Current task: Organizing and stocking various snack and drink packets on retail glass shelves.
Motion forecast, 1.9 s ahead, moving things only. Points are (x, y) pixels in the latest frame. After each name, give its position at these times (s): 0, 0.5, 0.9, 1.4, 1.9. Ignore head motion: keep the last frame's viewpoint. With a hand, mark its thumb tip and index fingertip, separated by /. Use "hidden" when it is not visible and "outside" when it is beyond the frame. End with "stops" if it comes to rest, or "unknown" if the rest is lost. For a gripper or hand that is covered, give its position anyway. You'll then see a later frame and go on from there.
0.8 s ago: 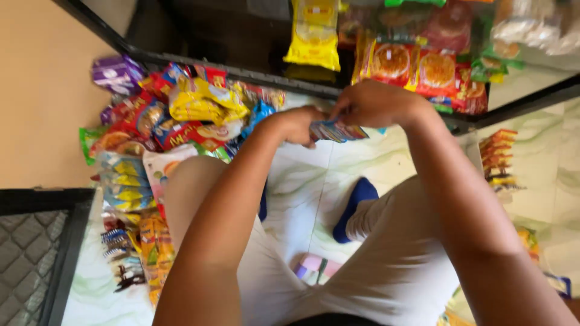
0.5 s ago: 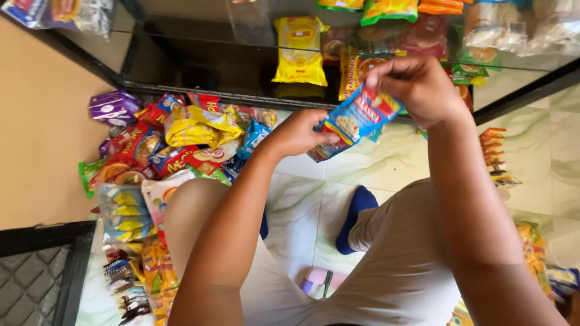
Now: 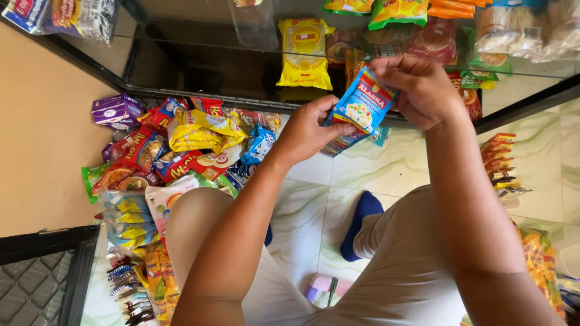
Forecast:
strip of blue Alaska sachets: (361, 110) (338, 116) (334, 103) (363, 94) (367, 102)
left hand: (355, 130)/(352, 117) (342, 97)/(328, 87) (340, 87)/(321, 74) (353, 125)/(344, 94) (357, 133)/(355, 131)
right hand: (383, 72)/(376, 66) (359, 105)/(351, 94) (346, 96)/(345, 90) (394, 59)/(384, 65) (408, 54)/(399, 55)

